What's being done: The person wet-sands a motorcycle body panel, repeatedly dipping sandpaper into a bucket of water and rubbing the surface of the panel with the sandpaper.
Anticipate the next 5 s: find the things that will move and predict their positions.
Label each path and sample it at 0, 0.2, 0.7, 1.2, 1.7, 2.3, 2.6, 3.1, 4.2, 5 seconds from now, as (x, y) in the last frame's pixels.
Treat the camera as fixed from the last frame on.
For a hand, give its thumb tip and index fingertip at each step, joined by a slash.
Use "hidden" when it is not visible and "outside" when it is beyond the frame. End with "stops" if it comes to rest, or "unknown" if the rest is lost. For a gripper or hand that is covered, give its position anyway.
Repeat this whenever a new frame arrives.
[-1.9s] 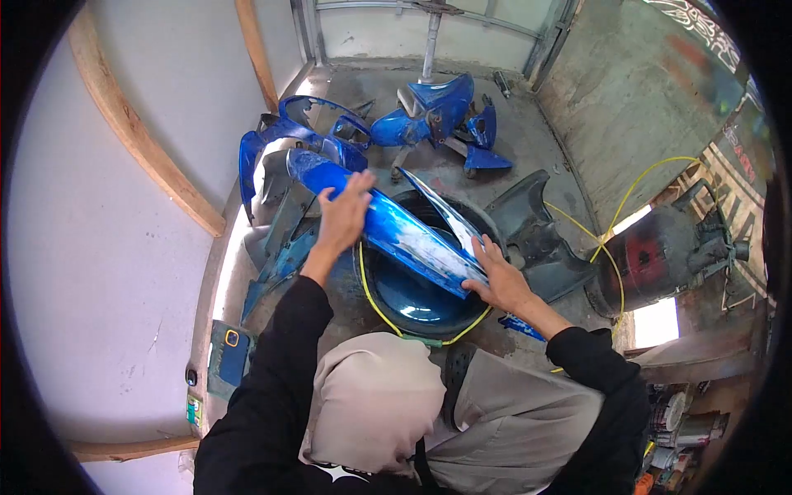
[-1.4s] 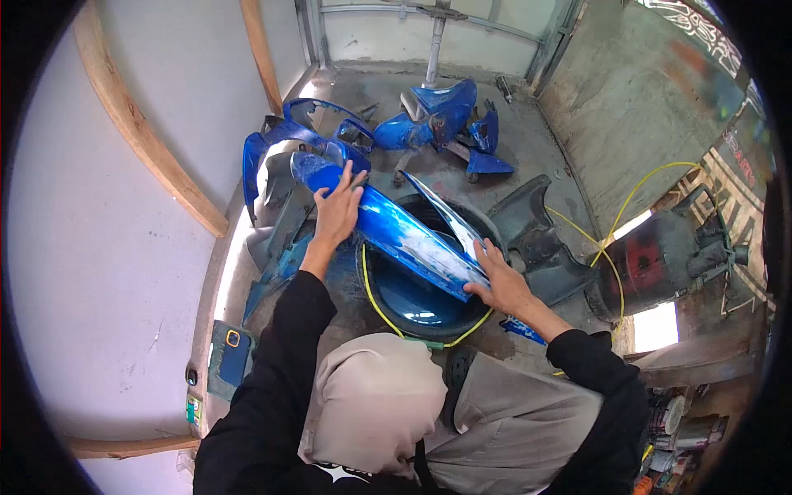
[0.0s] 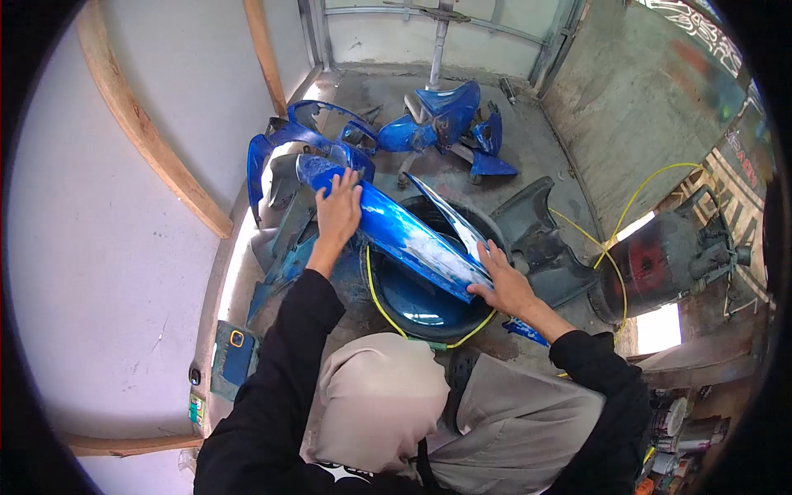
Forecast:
small dark piece of sandpaper: (350, 179) (415, 218) (411, 219) (411, 220) (371, 198) (373, 190) (367, 186) (381, 211) (337, 183) (371, 207)
left hand: (355, 186)/(354, 170) (405, 232)/(414, 211) (404, 237)/(411, 215) (403, 235)/(410, 212) (374, 213)/(375, 189) (379, 202)/(378, 181) (372, 196)/(372, 178) (385, 227)/(385, 203) (348, 190)/(342, 175) (379, 221)/(373, 200)

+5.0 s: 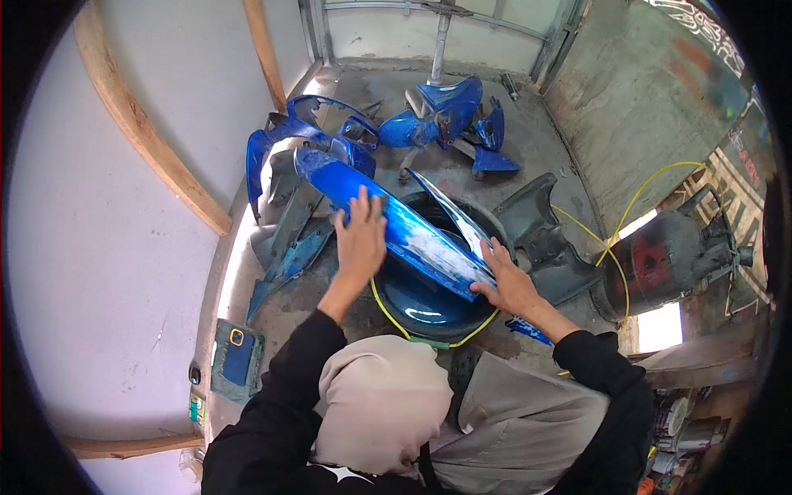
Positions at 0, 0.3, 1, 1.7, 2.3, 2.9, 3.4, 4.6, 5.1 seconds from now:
small dark piece of sandpaper: (372, 204) (335, 176) (354, 191) (408, 238) (391, 222) (370, 203) (367, 204) (400, 224) (372, 188)
left hand: (381, 218)/(374, 196) (344, 181)/(336, 168) (364, 203)/(358, 183) (405, 254)/(409, 229) (400, 234)/(393, 211) (383, 215)/(376, 196) (377, 211)/(369, 191) (398, 238)/(398, 212) (382, 204)/(380, 183)

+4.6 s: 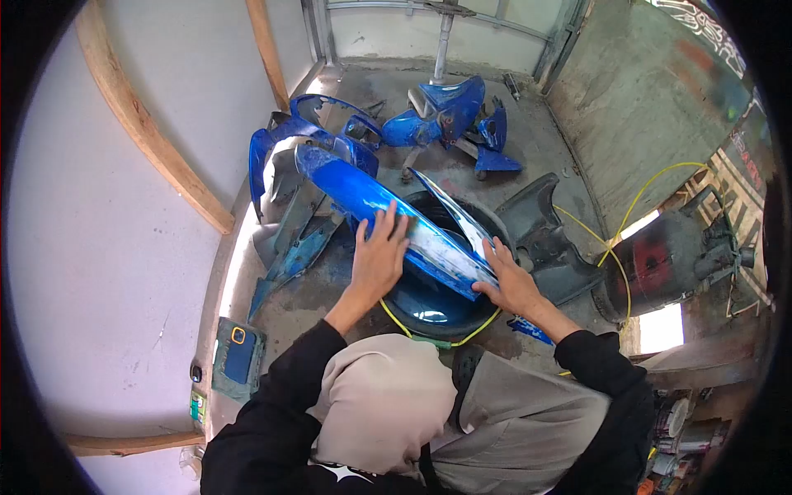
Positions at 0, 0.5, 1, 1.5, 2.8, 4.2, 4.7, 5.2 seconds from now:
small dark piece of sandpaper: (402, 223) (374, 187) (329, 168) (428, 296) (422, 285) (440, 260) (447, 242) (443, 281)
left hand: (401, 237)/(400, 211) (384, 203)/(383, 182) (332, 170)/(329, 175) (422, 300)/(428, 294) (434, 267)/(440, 252) (434, 253)/(452, 249) (439, 234)/(461, 235) (423, 278)/(430, 269)

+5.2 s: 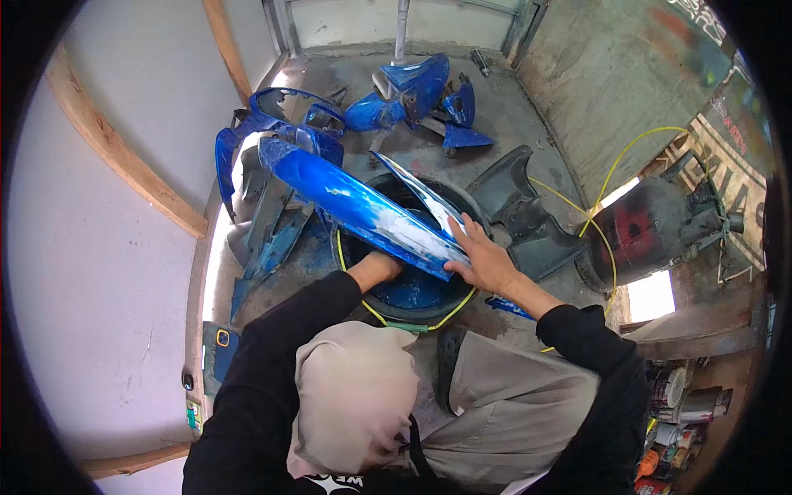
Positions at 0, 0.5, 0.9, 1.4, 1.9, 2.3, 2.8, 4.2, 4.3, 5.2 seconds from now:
small dark piece of sandpaper: (414, 263) (416, 292) (422, 235) (411, 275) (406, 282) (403, 287) (416, 228) (411, 276) (410, 279) (353, 182)
left hand: (398, 261)/(405, 252) (401, 286)/(411, 288) (414, 234)/(428, 234) (393, 262)/(416, 271) (395, 261)/(401, 254) (393, 280)/(402, 284) (408, 213)/(421, 207) (394, 274)/(406, 272) (394, 279)/(407, 278) (352, 175)/(376, 162)

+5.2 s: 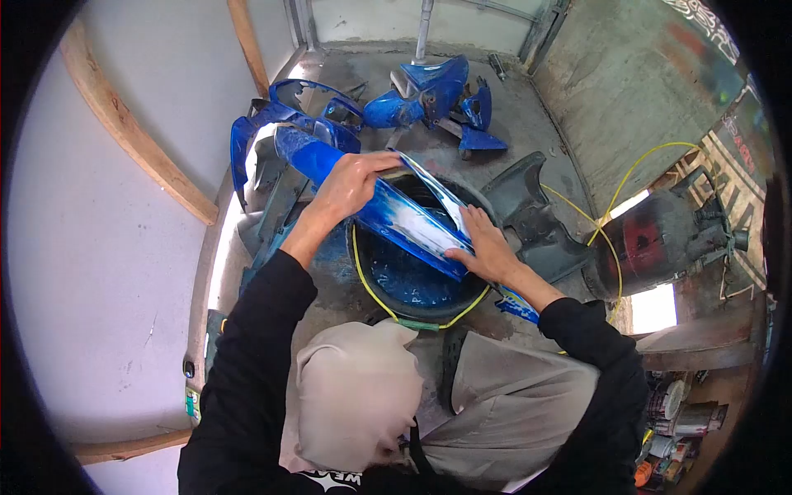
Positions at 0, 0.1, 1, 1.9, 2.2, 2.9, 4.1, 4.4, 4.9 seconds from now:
small dark piece of sandpaper: (375, 177) (363, 172) (345, 163) (381, 193) (339, 165) (373, 193) (330, 160) (344, 168) (345, 174)
left hand: (374, 170)/(399, 159) (357, 181)/(372, 159) (346, 175)/(351, 157) (376, 214)/(381, 184) (341, 176)/(339, 151) (368, 205)/(371, 180) (336, 172)/(330, 150) (344, 181)/(343, 163) (347, 189)/(340, 165)

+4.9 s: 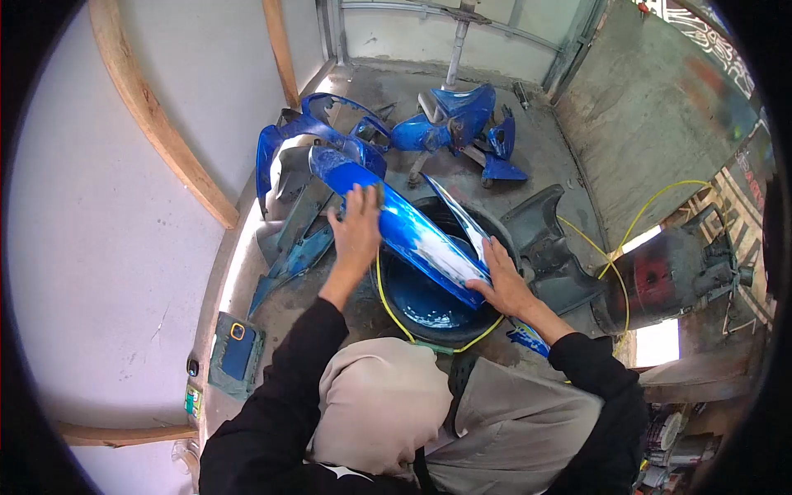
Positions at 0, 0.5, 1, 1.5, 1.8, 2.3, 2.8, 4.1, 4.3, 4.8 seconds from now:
small dark piece of sandpaper: (374, 196) (378, 195) (379, 200) (391, 207) (385, 198) (378, 191) (387, 207) (372, 191) (368, 190) (378, 198)
left hand: (375, 210)/(370, 186) (378, 208)/(372, 182) (377, 215)/(374, 190) (388, 226)/(387, 199) (388, 214)/(385, 187) (382, 204)/(379, 181) (386, 223)/(383, 198) (371, 205)/(367, 182) (372, 203)/(367, 182) (382, 212)/(375, 188)

